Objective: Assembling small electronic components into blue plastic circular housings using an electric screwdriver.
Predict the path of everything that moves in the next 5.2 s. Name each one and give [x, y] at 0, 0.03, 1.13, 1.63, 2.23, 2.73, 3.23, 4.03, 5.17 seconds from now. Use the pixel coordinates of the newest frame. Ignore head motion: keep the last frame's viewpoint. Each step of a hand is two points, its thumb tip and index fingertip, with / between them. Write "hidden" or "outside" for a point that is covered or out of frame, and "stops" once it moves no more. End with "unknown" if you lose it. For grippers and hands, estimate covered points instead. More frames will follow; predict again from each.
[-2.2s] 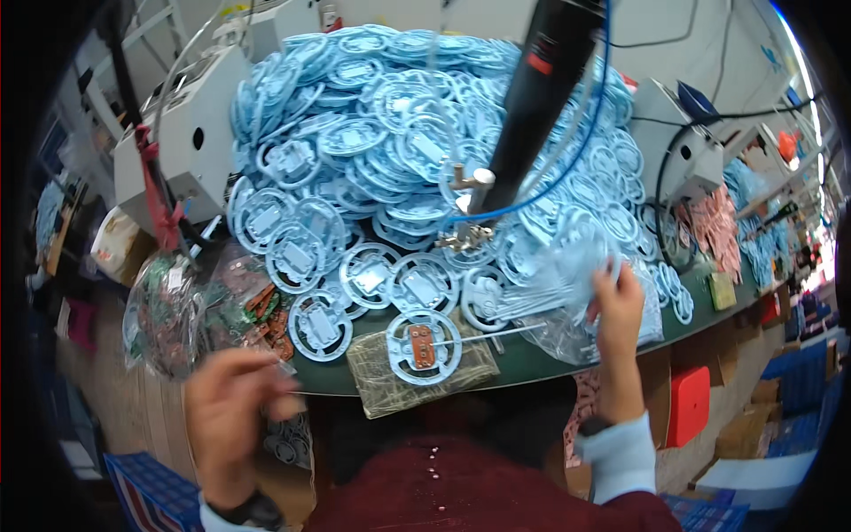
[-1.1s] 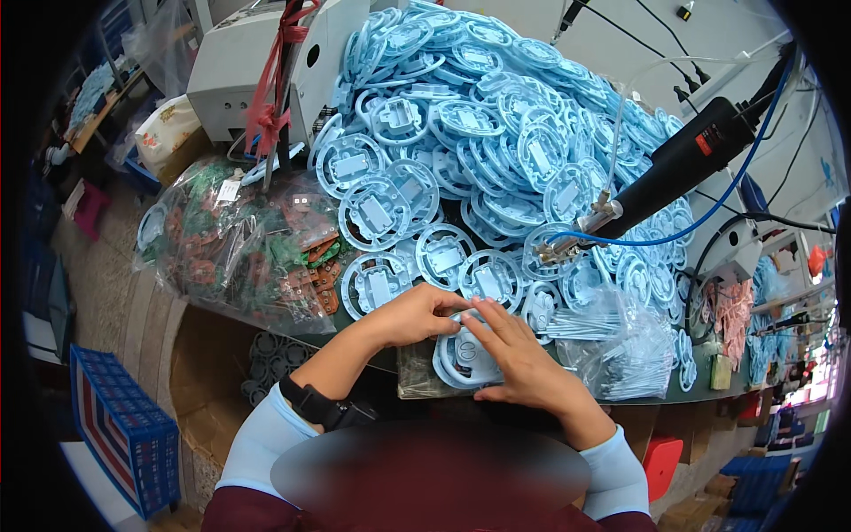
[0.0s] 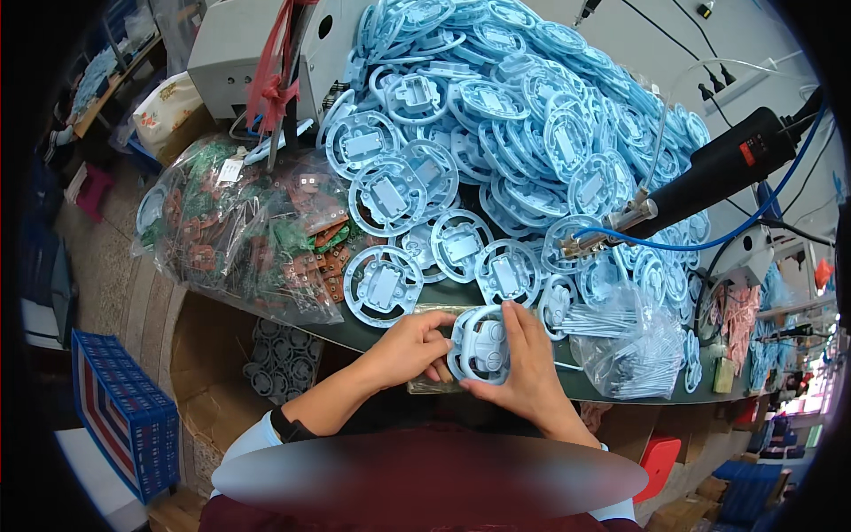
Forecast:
black electric screwdriver: [707, 178] [707, 178] [707, 178] [707, 178] [707, 178] [707, 178] [707, 178] [707, 178] [756, 232]
left hand: [452, 344]/[462, 324] [452, 344]/[462, 324] [447, 345]/[463, 328] [450, 345]/[463, 329] [448, 345]/[463, 330] [447, 347]/[462, 329] [461, 351]/[459, 334] [463, 335]/[460, 319] [463, 357]/[465, 299]

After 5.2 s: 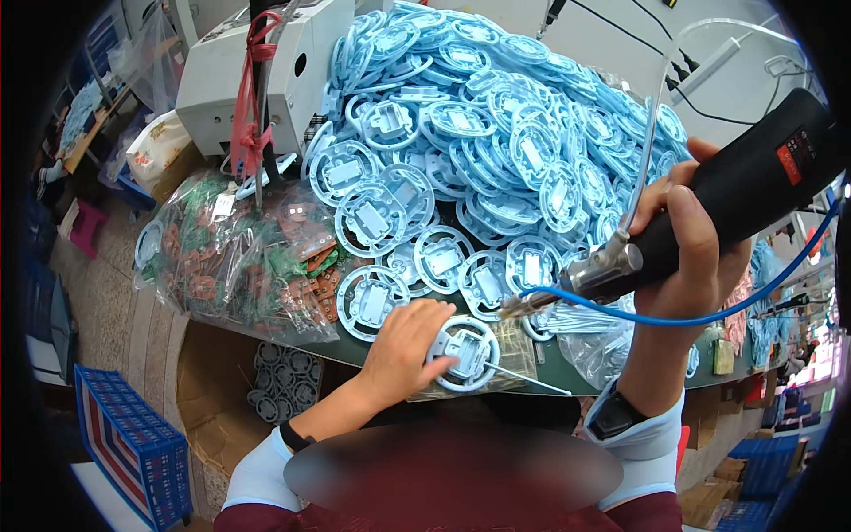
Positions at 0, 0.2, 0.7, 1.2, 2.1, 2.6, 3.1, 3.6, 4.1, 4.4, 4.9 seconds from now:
black electric screwdriver: [711, 209] [670, 210] [632, 208] [633, 197] [680, 225] [653, 231] [679, 280] [662, 270] [702, 284] [663, 300] [696, 289]
blue round housing with circuit board and rod: [463, 354] [465, 356] [466, 354] [462, 356] [462, 355] [465, 351] [452, 359] [453, 339] [456, 337] stops
left hand: [454, 363]/[450, 308] [460, 383]/[453, 317] [457, 383]/[442, 300] [458, 383]/[441, 319] [466, 385]/[471, 327] [471, 386]/[475, 331] [455, 385]/[462, 325] [461, 379]/[456, 318] stops
right hand: [678, 189]/[686, 136] [607, 209]/[622, 155] [573, 209]/[596, 175] [529, 227]/[568, 155] [620, 237]/[652, 184] [590, 244]/[623, 207] [599, 304]/[650, 231] [574, 292]/[612, 249] [613, 308]/[654, 212] [566, 324]/[612, 233] [627, 301]/[657, 213]

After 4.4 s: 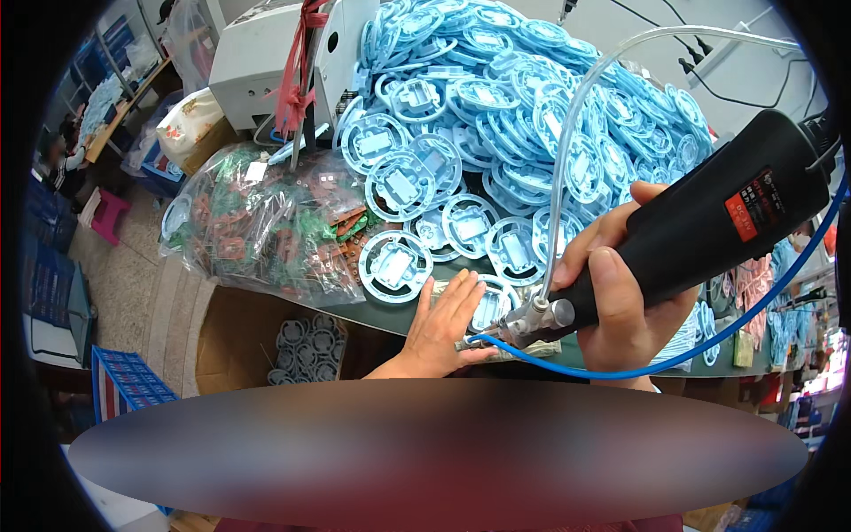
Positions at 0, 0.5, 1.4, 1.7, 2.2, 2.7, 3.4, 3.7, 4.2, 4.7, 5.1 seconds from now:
black electric screwdriver: [685, 237] [717, 232] [688, 223] [703, 185] [679, 145] stops
blue round housing with circuit board and rod: [488, 307] [487, 310] [476, 308] [484, 312] [441, 288] [425, 312] [358, 311] [341, 324] hidden hidden hidden
blue round housing base: [395, 267] [395, 267] [395, 267] [395, 267] [395, 267] [395, 267] [395, 267] [395, 267] [395, 267] [388, 262] [468, 305]
left hand: [489, 354]/[482, 285] [486, 353]/[478, 287] [503, 347]/[516, 332] [497, 355]/[514, 316] [424, 318]/[437, 272] [406, 333]/[414, 309] [360, 331]/[363, 320] [307, 336]/[366, 334] [243, 361]/[244, 359] [385, 294]/[381, 288] [392, 286]/[393, 277]
right hand: [593, 257]/[631, 173] [650, 235]/[673, 159] [622, 226]/[652, 189] [654, 189]/[680, 158] [694, 282]/[703, 268] [440, 351]/[461, 338] [449, 356]/[464, 340] [449, 359]/[466, 337] [541, 324]/[556, 315] [545, 331]/[559, 320] [480, 336]/[473, 311]

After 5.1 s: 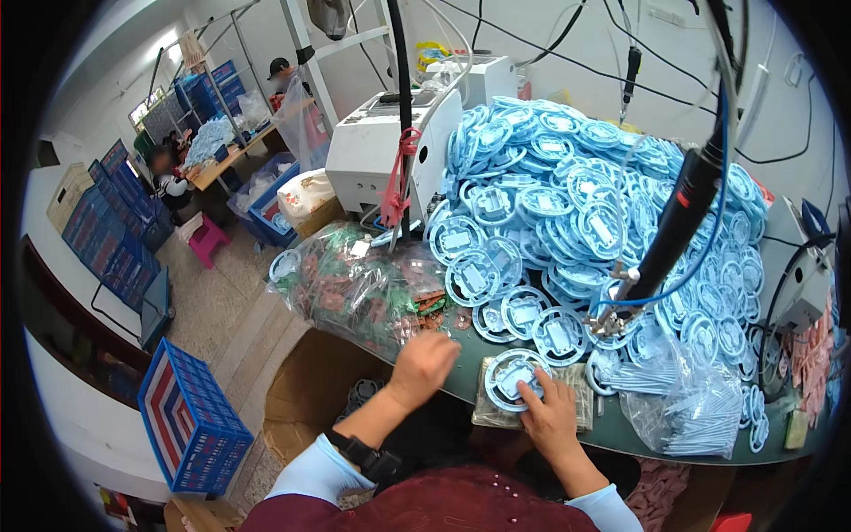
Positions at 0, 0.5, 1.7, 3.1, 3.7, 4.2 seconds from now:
left hand: [454, 354]/[455, 347] [436, 324]/[434, 303] [467, 377]/[467, 367] [509, 392]/[518, 389] [504, 396]/[515, 384] [507, 415]/[514, 387]
right hand: [523, 409]/[520, 385] [533, 410]/[534, 386] [537, 431]/[531, 403] [532, 429]/[528, 412] [636, 395]/[639, 375] [642, 396]/[642, 396]

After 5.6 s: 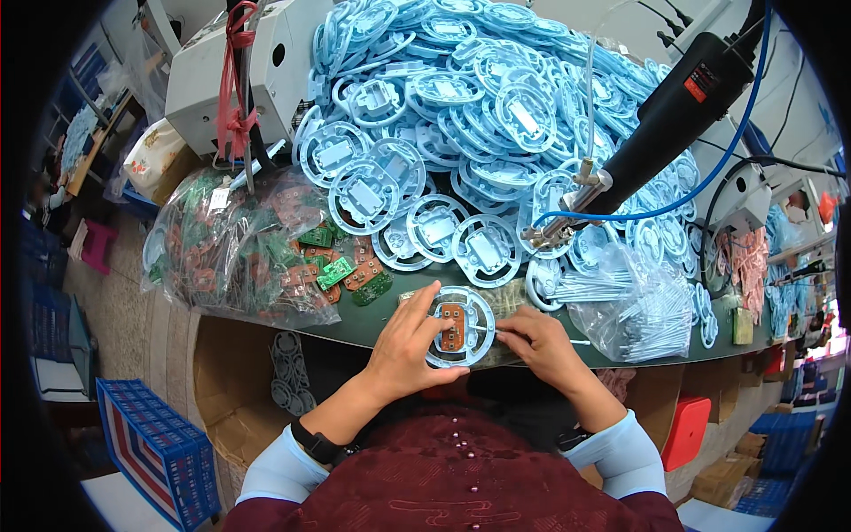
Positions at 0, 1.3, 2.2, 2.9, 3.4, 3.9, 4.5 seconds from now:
black electric screwdriver: [665, 130] [687, 131] [666, 226] [642, 160] [615, 150] [683, 233] [675, 262]
blue round housing base: [459, 326] [458, 326] [462, 325] [462, 331] [460, 330] [471, 315] [472, 315]
small brown circuit board: [451, 327] [452, 326] [456, 321] [458, 332] [456, 332] [467, 315] [468, 315]
left hand: [461, 369]/[449, 322] [460, 370]/[450, 325] [463, 369]/[456, 309] [456, 377]/[456, 328] [453, 379]/[456, 330] [465, 363]/[465, 316] [463, 362]/[465, 316]
right hand: [502, 337]/[498, 327] [634, 150]/[643, 82] [551, 251]/[594, 166] [554, 174]/[592, 97] [528, 189]/[558, 104] [582, 253]/[628, 151] [573, 269]/[626, 185]

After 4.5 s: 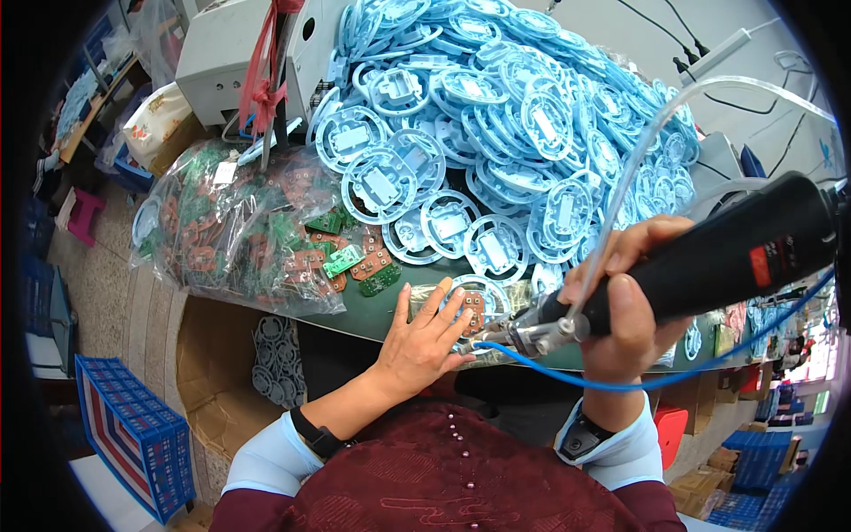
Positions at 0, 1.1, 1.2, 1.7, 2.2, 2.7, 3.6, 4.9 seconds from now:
black electric screwdriver: [691, 273] [683, 242] [704, 236] [684, 136] stops
blue round housing base: [475, 313] [468, 312] [467, 313] [468, 322] [467, 321] [471, 332] stops
thin blue plastic rod: [535, 336] [535, 336] [535, 336] [535, 336] [525, 335] [544, 336] [558, 336] hidden
blue steering-wheel-shaped cover: [554, 291] [554, 291] [554, 291] [554, 291] [548, 282] [478, 320] [471, 325] [475, 328]
left hand: [463, 359]/[469, 313] [462, 357]/[464, 312] [458, 358]/[463, 313] [428, 254]/[441, 239] [449, 321]/[439, 287] [443, 325]/[446, 309] [440, 325]/[452, 304] [453, 323]/[451, 314]
right hand: [608, 272]/[654, 203] [581, 269]/[623, 195] [616, 261]/[654, 176] [695, 212]/[722, 195] [524, 294]/[542, 290] [458, 370]/[471, 350] [468, 371]/[471, 287] [461, 374]/[471, 296]

